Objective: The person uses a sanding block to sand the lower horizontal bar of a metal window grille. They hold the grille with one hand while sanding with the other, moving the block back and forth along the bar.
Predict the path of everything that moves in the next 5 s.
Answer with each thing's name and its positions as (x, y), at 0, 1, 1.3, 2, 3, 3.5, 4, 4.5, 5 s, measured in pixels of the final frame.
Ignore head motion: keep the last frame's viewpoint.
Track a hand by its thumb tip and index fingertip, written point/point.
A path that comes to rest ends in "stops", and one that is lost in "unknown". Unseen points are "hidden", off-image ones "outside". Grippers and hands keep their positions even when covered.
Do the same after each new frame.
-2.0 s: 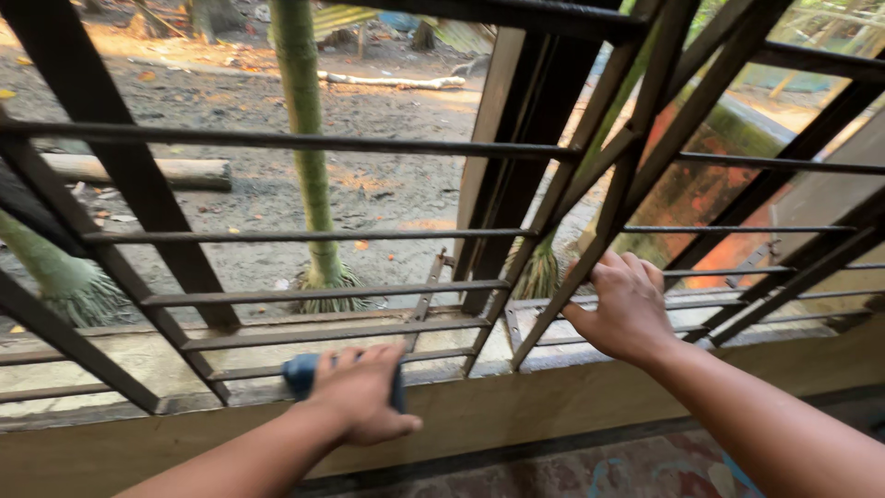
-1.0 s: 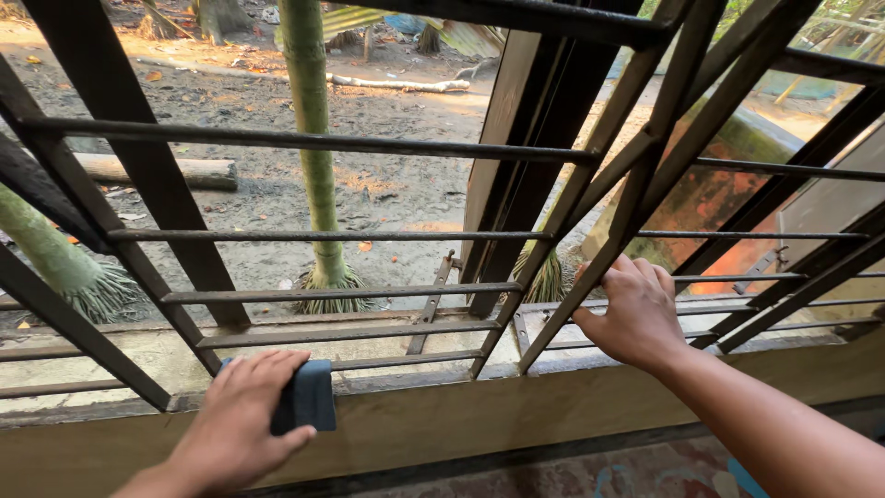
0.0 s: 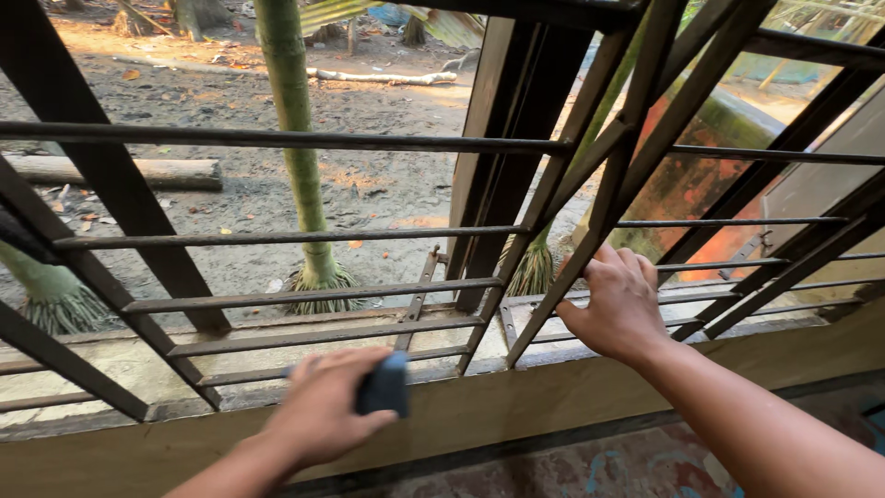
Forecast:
folded blue sanding pad: (362, 383) (421, 374) (324, 390) (381, 374) (285, 390) (429, 364) (389, 372) (277, 392) (349, 384)
left hand: (386, 421)/(385, 352) (447, 421)/(443, 344) (347, 428)/(348, 353) (424, 408)/(403, 352) (329, 417)/(301, 358) (492, 404)/(449, 338) (429, 414)/(405, 341) (298, 418)/(292, 361) (372, 411)/(387, 355)

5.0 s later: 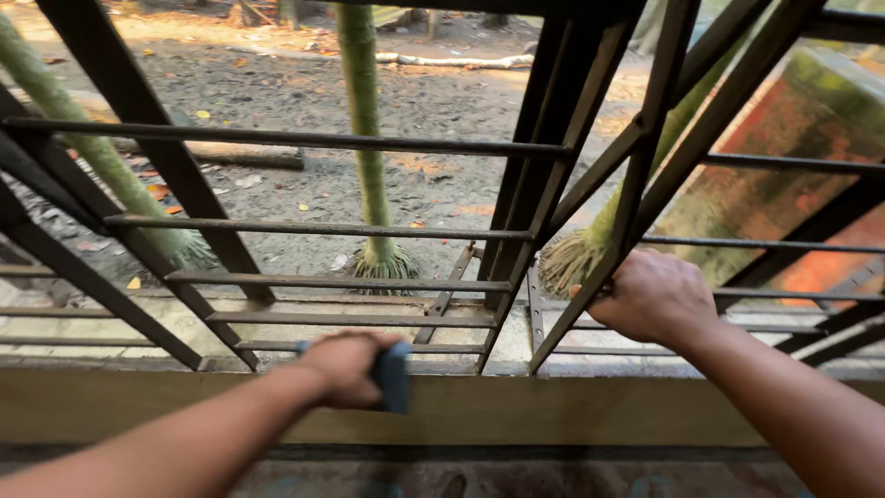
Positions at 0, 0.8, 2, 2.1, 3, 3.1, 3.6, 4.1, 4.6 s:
folded blue sanding pad: (362, 371) (287, 373) (288, 366) (288, 368) (387, 367) (340, 367) (334, 370) (427, 364) (294, 367)
left hand: (380, 399)/(403, 347) (305, 409)/(329, 333) (282, 394)/(303, 335) (287, 402)/(301, 341) (403, 424)/(421, 334) (354, 422)/(372, 336) (375, 414)/(370, 336) (455, 440)/(463, 341) (319, 413)/(317, 335)

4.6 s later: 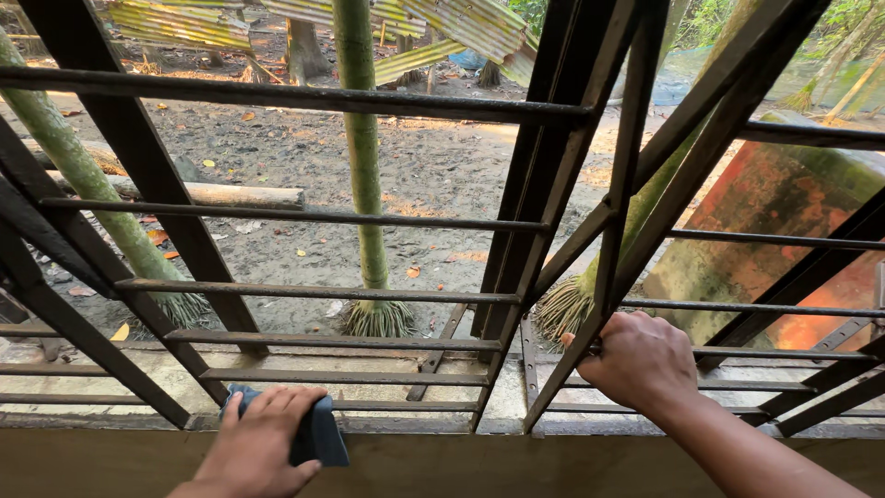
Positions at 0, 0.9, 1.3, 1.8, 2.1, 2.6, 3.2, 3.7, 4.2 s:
folded blue sanding pad: (293, 422) (342, 424) (292, 417) (425, 423) (326, 425) (394, 417) (310, 415) (376, 418) (421, 419)
left hand: (316, 472)/(318, 388) (367, 485)/(374, 392) (348, 463)/(333, 388) (477, 480)/(457, 394) (363, 457)/(351, 387) (444, 479)/(420, 390) (344, 467)/(328, 381) (424, 467)/(398, 384) (455, 481)/(449, 388)
right hand: (564, 348)/(590, 350) (567, 347)/(595, 349) (566, 346)/(602, 356) (582, 361)/(587, 335) (575, 357)/(575, 340) (574, 352)/(573, 334) (575, 350)/(575, 339) stops

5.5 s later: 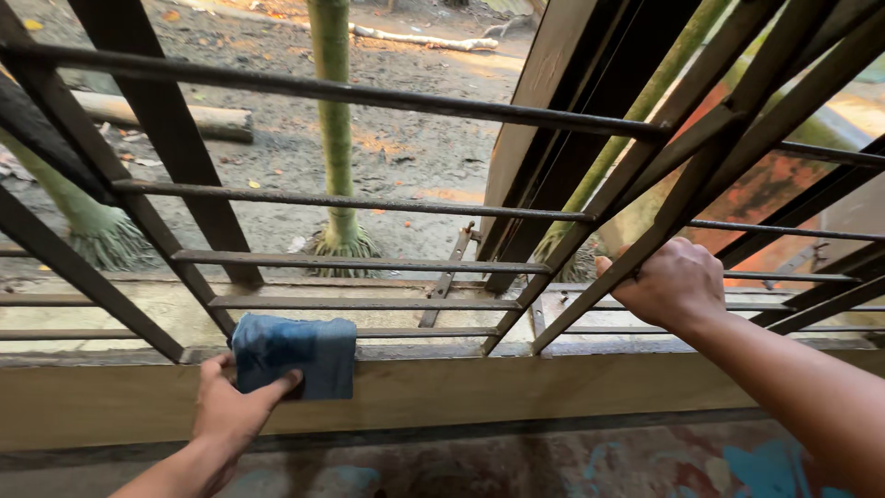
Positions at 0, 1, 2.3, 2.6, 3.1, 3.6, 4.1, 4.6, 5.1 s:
folded blue sanding pad: (295, 357) (314, 391) (275, 305) (289, 313) (295, 303) (350, 305) (464, 311) (320, 302) (285, 311)
left hand: (294, 377)/(228, 361) (315, 414)/(317, 416) (352, 346)/(362, 288) (342, 353)/(348, 296) (341, 334)/(346, 271) (404, 348)/(400, 274) (513, 363)/(504, 285) (347, 324)/(355, 281) (300, 323)/(302, 294)
right hand: (598, 267)/(620, 272) (593, 268)/(618, 277) (591, 267)/(618, 280) (593, 265)/(618, 275) (590, 269)/(614, 278) (601, 282)/(602, 268) (610, 280)/(609, 270) (618, 273)/(621, 271) (616, 277)/(620, 276)

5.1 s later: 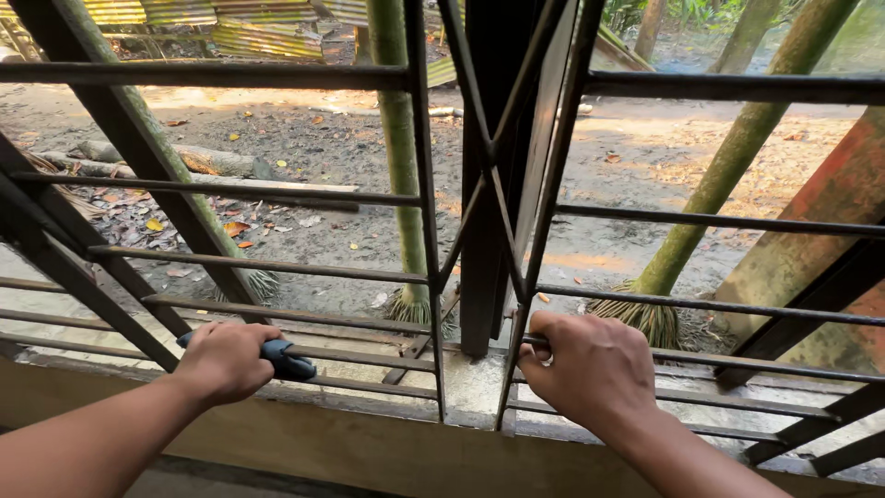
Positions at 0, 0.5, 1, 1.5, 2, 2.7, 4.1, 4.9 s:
folded blue sanding pad: (254, 354) (252, 356) (352, 368) (342, 367) (239, 352) (330, 359) (268, 354) (381, 368)
left hand: (261, 365)/(276, 341) (270, 371)/(280, 344) (383, 407)/(402, 346) (382, 422)/(399, 345) (250, 382)/(268, 335) (370, 447)/(396, 346) (312, 398)/(317, 337) (434, 428)/(431, 346)
right hand: (527, 348)/(539, 348) (523, 350)/(531, 343) (523, 353)/(531, 347) (528, 354)/(532, 343) (527, 347)/(560, 360) (520, 338)/(550, 345) (534, 351)/(557, 346) (535, 348)/(537, 341)

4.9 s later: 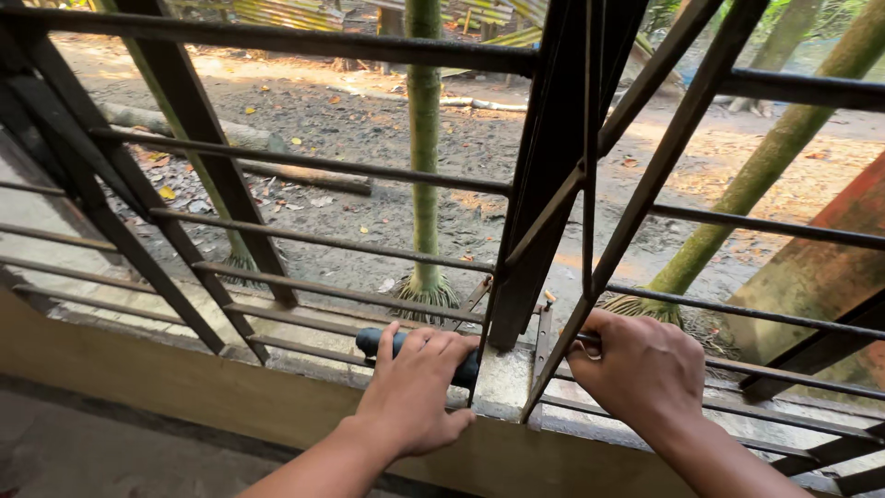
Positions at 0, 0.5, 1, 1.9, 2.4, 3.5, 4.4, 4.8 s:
folded blue sanding pad: (419, 354) (330, 338) (277, 327) (403, 354) (284, 328) (406, 355) (271, 324) (400, 352)
left hand: (469, 417)/(469, 336) (373, 387)/(383, 320) (297, 365)/(312, 308) (425, 429)/(467, 336) (304, 388)/(346, 313) (426, 423)/(460, 327) (305, 379)/(327, 311) (430, 431)/(459, 329)
right hand: (577, 347)/(579, 340) (575, 349)/(579, 339) (575, 351)/(597, 350) (584, 340)/(605, 341) (573, 337)/(602, 344) (570, 331)/(600, 347) (571, 318)/(603, 336) (573, 317)/(608, 338)

